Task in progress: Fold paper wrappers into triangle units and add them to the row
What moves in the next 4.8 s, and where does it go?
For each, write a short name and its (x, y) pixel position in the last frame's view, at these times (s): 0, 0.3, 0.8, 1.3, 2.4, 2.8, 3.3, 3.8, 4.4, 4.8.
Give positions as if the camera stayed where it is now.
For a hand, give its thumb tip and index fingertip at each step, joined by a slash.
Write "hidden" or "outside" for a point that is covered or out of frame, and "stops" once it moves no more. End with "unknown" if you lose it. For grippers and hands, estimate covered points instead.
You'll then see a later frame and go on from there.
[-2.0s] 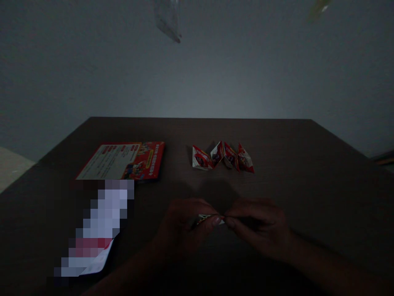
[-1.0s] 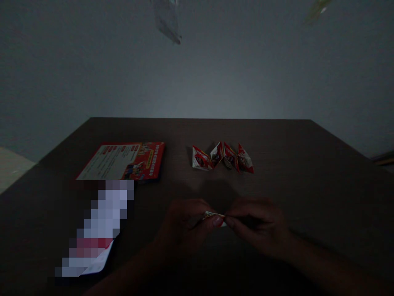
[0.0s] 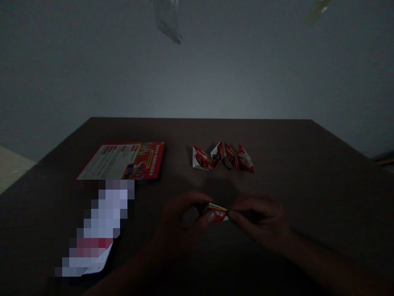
left hand: (210, 214)/(211, 204) (208, 211)/(211, 207) (209, 212)/(211, 210) (210, 211)/(211, 213) (213, 214)/(217, 215) (208, 209)/(212, 212) stops

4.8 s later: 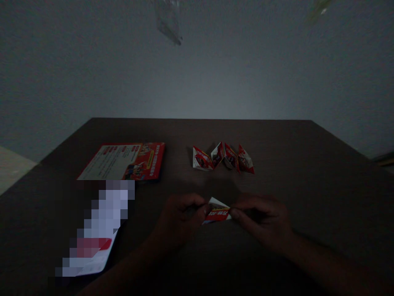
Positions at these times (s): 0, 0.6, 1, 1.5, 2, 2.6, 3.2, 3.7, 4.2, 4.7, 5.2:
left hand: (206, 208)/(211, 212) (205, 207)/(209, 214) (205, 207)/(209, 215) (205, 207)/(210, 213) (212, 213)/(215, 212) (212, 212)/(213, 218) (212, 213)/(219, 217) (208, 208)/(215, 220) (206, 209)/(210, 212) stops

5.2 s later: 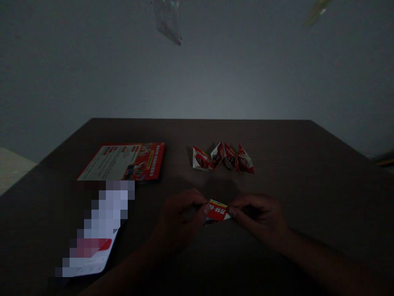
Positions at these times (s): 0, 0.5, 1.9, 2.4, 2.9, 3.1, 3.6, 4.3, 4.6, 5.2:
red and white folded paper flyer: (217, 210) (216, 212) (216, 214) (215, 213) (219, 221) (220, 221) (219, 220) (220, 218) (222, 218) (225, 219)
left hand: (207, 207)/(211, 211) (206, 207)/(210, 210) (211, 209)/(215, 216) (212, 210)/(216, 215) (214, 214)/(219, 219) (215, 213)/(218, 217) (214, 210)/(216, 217) (215, 210)/(215, 220) (216, 212)/(211, 229) (218, 216)/(215, 229)
right hand: (230, 209)/(230, 214) (229, 211)/(229, 216) (228, 211)/(228, 217) (227, 212)/(225, 217) (224, 215)/(224, 221) (225, 216)/(225, 222) (225, 215)/(223, 219) stops

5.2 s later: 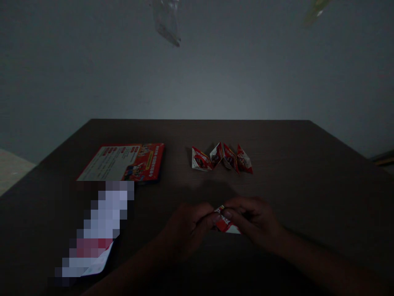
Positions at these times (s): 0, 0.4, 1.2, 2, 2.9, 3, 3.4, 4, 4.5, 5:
red and white folded paper flyer: (224, 220) (220, 212) (218, 209) (213, 209) (212, 209) (212, 209) (210, 208) (213, 212) (216, 208) (220, 204)
left hand: (217, 217)/(214, 230) (213, 210)/(212, 223) (211, 209)/(209, 221) (217, 218)/(215, 220) (216, 217)/(216, 220) (216, 217)/(217, 221) (217, 217)/(216, 221) (218, 220)/(217, 223) (216, 218)/(214, 223) (212, 214)/(212, 216)
right hand: (225, 215)/(221, 218) (228, 213)/(217, 212) (224, 216)/(221, 216) (223, 219)/(218, 215) (223, 217)/(217, 213) (223, 215)/(218, 213) (225, 214)/(217, 214) (222, 221)/(215, 216) (222, 216)/(218, 211) (226, 212)/(224, 206)

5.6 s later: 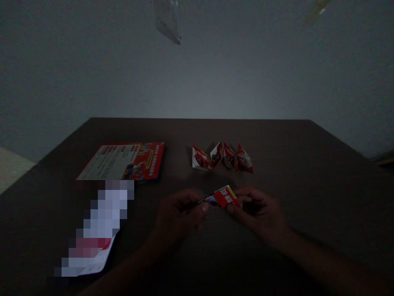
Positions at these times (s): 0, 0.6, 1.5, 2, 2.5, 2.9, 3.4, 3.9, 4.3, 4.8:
red and white folded paper flyer: (223, 198) (224, 200) (222, 211) (219, 215) (222, 215) (220, 217) (224, 213) stops
left hand: (208, 206)/(206, 210) (205, 199)/(205, 203) (208, 205)/(211, 206) (209, 204)/(212, 204) (213, 211)/(212, 190) (208, 204)/(215, 196) (222, 232)/(229, 209) (223, 237)/(229, 222) (220, 236)/(230, 222) (219, 223)/(227, 220)
right hand: (228, 206)/(227, 200) (226, 209)/(223, 205) (227, 239)/(220, 206) (222, 215)/(216, 212) (225, 211)/(223, 216) (226, 210)/(229, 223) (229, 198)/(234, 218) (228, 198)/(229, 216) (228, 199)/(230, 218) (228, 198)/(231, 218)

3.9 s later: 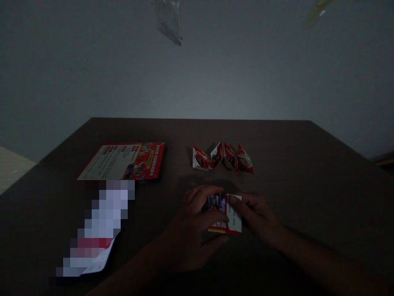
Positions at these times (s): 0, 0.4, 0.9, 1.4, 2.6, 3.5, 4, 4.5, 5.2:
red and white folded paper flyer: (225, 214) (224, 214) (225, 214) (220, 206) (213, 204) (213, 210) stops
left hand: (223, 238)/(229, 223) (221, 237)/(230, 222) (219, 224)/(227, 221) (213, 213)/(220, 216) (212, 217)/(215, 219) (208, 214)/(213, 213) (204, 211)/(201, 213) (204, 211)/(200, 213) (200, 207)/(198, 211)
right hand: (228, 199)/(229, 216) (228, 200)/(230, 219) (229, 199)/(232, 219) (227, 200)/(227, 188) (220, 223)/(213, 221) (221, 215)/(215, 214) (221, 209)/(217, 208) (221, 214)/(216, 212) (221, 203)/(215, 196)

